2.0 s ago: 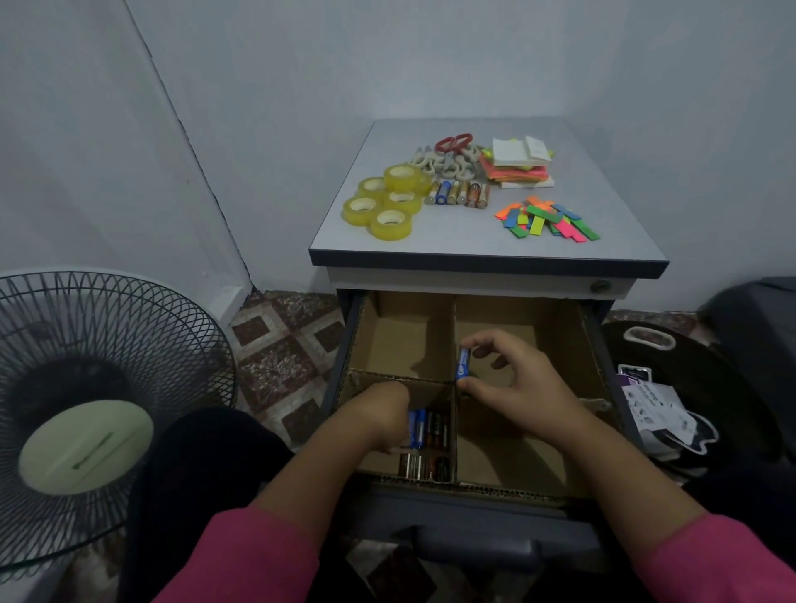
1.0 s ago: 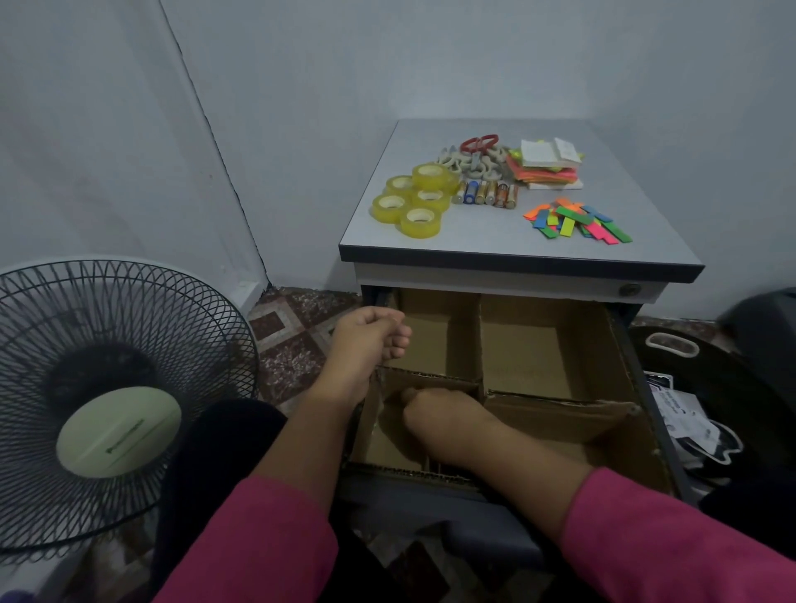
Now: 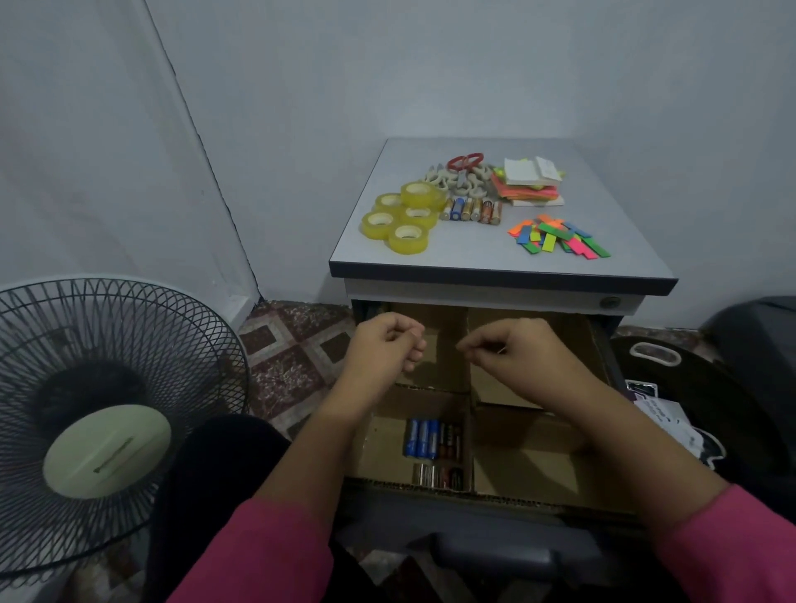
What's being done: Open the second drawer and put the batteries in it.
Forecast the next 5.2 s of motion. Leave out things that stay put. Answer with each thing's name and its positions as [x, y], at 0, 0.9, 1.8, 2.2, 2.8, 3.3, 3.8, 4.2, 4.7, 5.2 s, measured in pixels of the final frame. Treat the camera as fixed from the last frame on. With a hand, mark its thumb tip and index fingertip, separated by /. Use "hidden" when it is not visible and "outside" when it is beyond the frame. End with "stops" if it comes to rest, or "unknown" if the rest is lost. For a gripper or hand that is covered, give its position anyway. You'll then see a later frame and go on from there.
orange battery: [486, 211] hidden hidden hidden [448, 471] hidden hidden hidden [432, 474] [432, 474]
bronze battery: [496, 213] hidden hidden [489, 272] [491, 346] [484, 354] [483, 359] [482, 359] [469, 377] [442, 410]
left hand: [414, 331]/[424, 329] [474, 234]/[492, 204] [482, 222]/[480, 228] [469, 247]/[462, 239] [451, 460]/[455, 447] [439, 472]/[441, 461] [441, 470]/[433, 475] [446, 479]/[435, 469] [427, 387]/[425, 391] [401, 334]/[401, 343]
right hand: [468, 348]/[450, 341] [505, 225]/[505, 208] [499, 234]/[496, 234] [498, 266]/[503, 268] [506, 343]/[498, 330] [498, 347]/[492, 338] [498, 350]/[488, 342] [498, 350]/[489, 343] [476, 363]/[467, 362] [396, 437]/[399, 443]

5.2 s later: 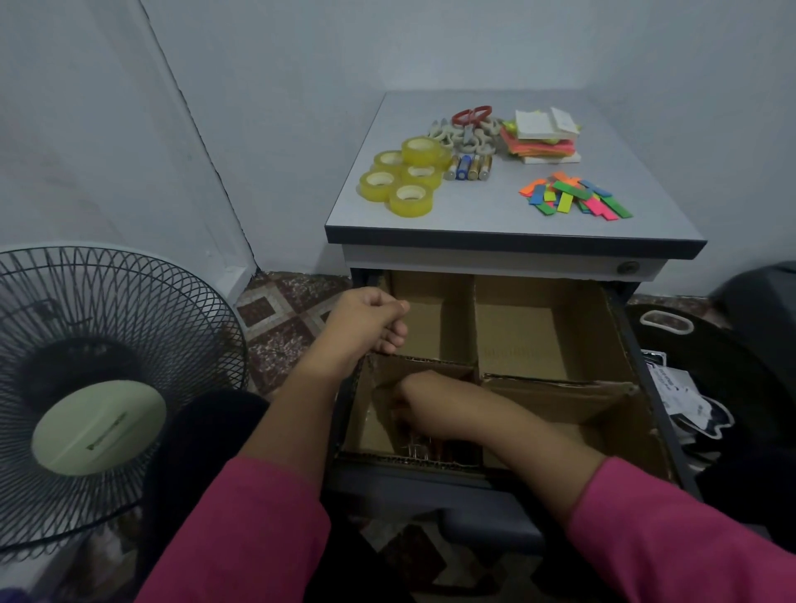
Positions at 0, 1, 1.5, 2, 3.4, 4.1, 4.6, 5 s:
bronze battery: [449, 384] [400, 442] stops
gold and silver battery: [485, 167] [485, 167] [485, 167] [485, 167] [485, 167] [490, 187] [498, 203] [491, 275]
gold battery: [474, 167] [474, 167] [474, 167] [474, 167] [474, 167] [480, 187] [485, 203] [454, 290]
left hand: [405, 304]/[404, 314] [407, 306]/[407, 315] [407, 305]/[407, 314] [407, 306]/[407, 314] [475, 191]/[478, 156] [476, 174]/[478, 164] [466, 203]/[463, 197] [459, 295]/[462, 277]
right hand: [399, 411]/[403, 416] [428, 438]/[403, 432] [406, 425]/[389, 431] [417, 407]/[409, 406] [504, 188]/[502, 163] [490, 185]/[495, 173] [491, 201]/[498, 181] [479, 294]/[487, 240]

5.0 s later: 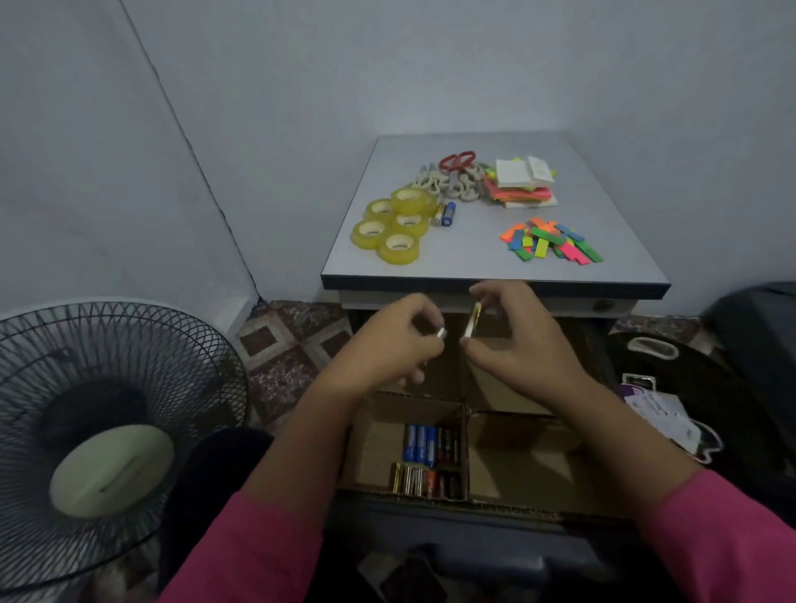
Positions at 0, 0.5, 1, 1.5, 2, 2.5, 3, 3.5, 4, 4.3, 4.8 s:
gold and silver battery: [473, 321] [465, 380] [457, 387] [384, 449] [381, 457] [378, 465] [375, 473] stops
gold battery: [440, 333] hidden hidden hidden hidden hidden [384, 474] stops
blue battery: [448, 214] [448, 214] [448, 214] [448, 214] [448, 214] [448, 214] [448, 214] [448, 214] [448, 216] [453, 235] [463, 248]
gold battery: [438, 215] [438, 215] [438, 215] [438, 215] [438, 215] [438, 215] [438, 215] [438, 215] [440, 219] [442, 222] [441, 241]
left hand: [444, 341]/[445, 324] [389, 442]/[394, 442] [393, 453]/[394, 462] [383, 335]/[387, 337] [384, 338]/[390, 338] [383, 338]/[389, 339] [383, 338]/[391, 339] [426, 235]/[430, 225] [427, 217]/[435, 205] [433, 216]/[433, 204] [445, 232]/[444, 221]
right hand: [462, 339]/[467, 289] [452, 399]/[454, 354] [448, 406]/[447, 363] [378, 471]/[380, 454] [374, 481]/[363, 473] [381, 465]/[361, 483] [393, 428]/[375, 431] [470, 240]/[459, 225] [452, 223]/[447, 212] [445, 242]/[455, 217] [453, 261]/[461, 226]

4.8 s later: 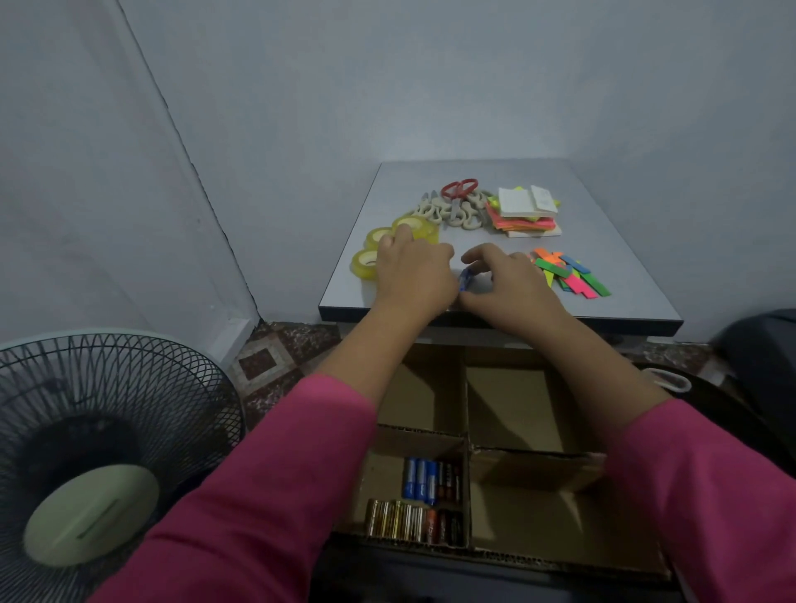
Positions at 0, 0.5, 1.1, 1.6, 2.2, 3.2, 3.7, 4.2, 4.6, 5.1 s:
blue battery: [465, 280] [465, 318] [442, 410] [444, 419] [398, 474] [396, 483] [389, 483] stops
gold battery: [442, 273] [441, 295] hidden hidden [350, 520] stops
left hand: [446, 264]/[445, 251] [447, 297]/[434, 297] [394, 465]/[393, 469] [390, 480]/[389, 482] [379, 363]/[382, 366] stops
right hand: [454, 294]/[463, 257] [458, 337]/[462, 294] [439, 426]/[435, 392] [441, 436]/[434, 401] [400, 493]/[392, 465] [415, 467]/[401, 466] [426, 474]/[421, 471] [415, 490]/[407, 495] [409, 493]/[395, 494] [378, 489]/[366, 488]

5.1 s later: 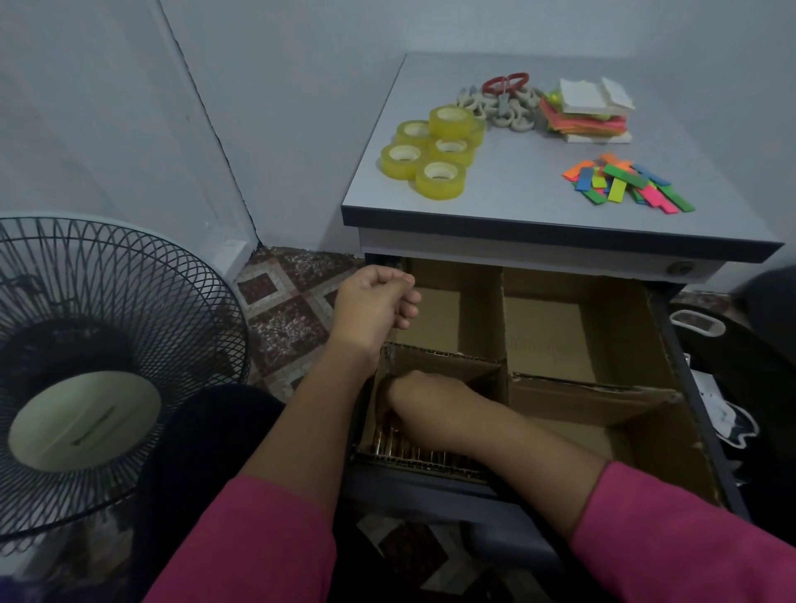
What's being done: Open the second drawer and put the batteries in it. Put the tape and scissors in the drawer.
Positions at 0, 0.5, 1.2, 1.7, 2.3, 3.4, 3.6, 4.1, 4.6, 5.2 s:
yellow tape roll: [440, 179] [440, 179] [440, 179] [440, 179] [440, 179] [440, 179] [440, 179] [446, 187] [477, 299] [467, 298]
yellow tape roll: [403, 160] [403, 160] [403, 160] [403, 160] [403, 160] [403, 160] [403, 160] [407, 168] [426, 283] [427, 290]
left hand: [407, 279]/[410, 281] [409, 281]/[410, 281] [419, 292]/[424, 293] [420, 400]/[420, 400] [430, 358]/[447, 361] [444, 329]/[463, 328] [428, 224]/[446, 211] [406, 175]/[401, 163] [426, 301]/[419, 290] [412, 311]/[415, 315]
right hand: [400, 413]/[385, 411] [435, 413]/[419, 419] [448, 393]/[443, 391] [453, 398]/[444, 390] [442, 396]/[424, 402] [477, 339]/[466, 336] [482, 229]/[472, 219] [451, 193]/[456, 176] [481, 321]/[481, 303] [478, 312]/[476, 310]

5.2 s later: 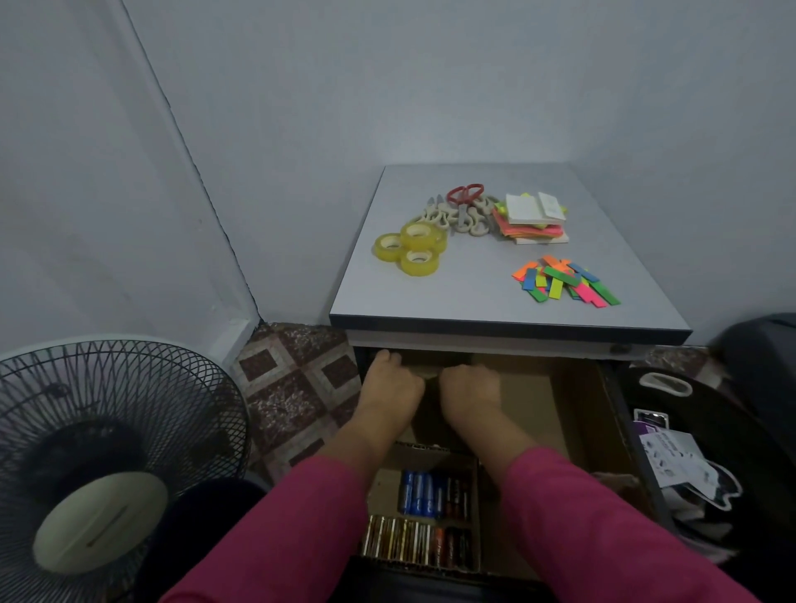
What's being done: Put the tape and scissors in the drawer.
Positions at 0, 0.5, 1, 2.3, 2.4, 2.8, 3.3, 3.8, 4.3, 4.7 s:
yellow tape roll: [419, 261] [419, 261] [419, 261] [427, 271] [430, 276] [448, 356] [440, 407] [440, 410] stops
yellow tape roll: [420, 236] [420, 236] [420, 236] [408, 238] [405, 244] [411, 337] [409, 409] [404, 419] [402, 421] [398, 413]
left hand: [396, 394]/[399, 397] [399, 398]/[396, 400] [409, 386]/[406, 398] [407, 249]/[403, 243] [407, 257]/[402, 249] [405, 363]/[401, 352] [396, 409]/[396, 411] [393, 397]/[394, 399] [397, 397]/[396, 399] [396, 277]/[402, 277]
right hand: [455, 392]/[454, 389] [458, 393]/[455, 391] [449, 390]/[452, 392] [423, 276]/[437, 265] [427, 282]/[439, 269] [450, 381]/[461, 362] [436, 404]/[449, 394] [447, 408]/[453, 389] [450, 415]/[453, 394] [433, 294]/[431, 290]

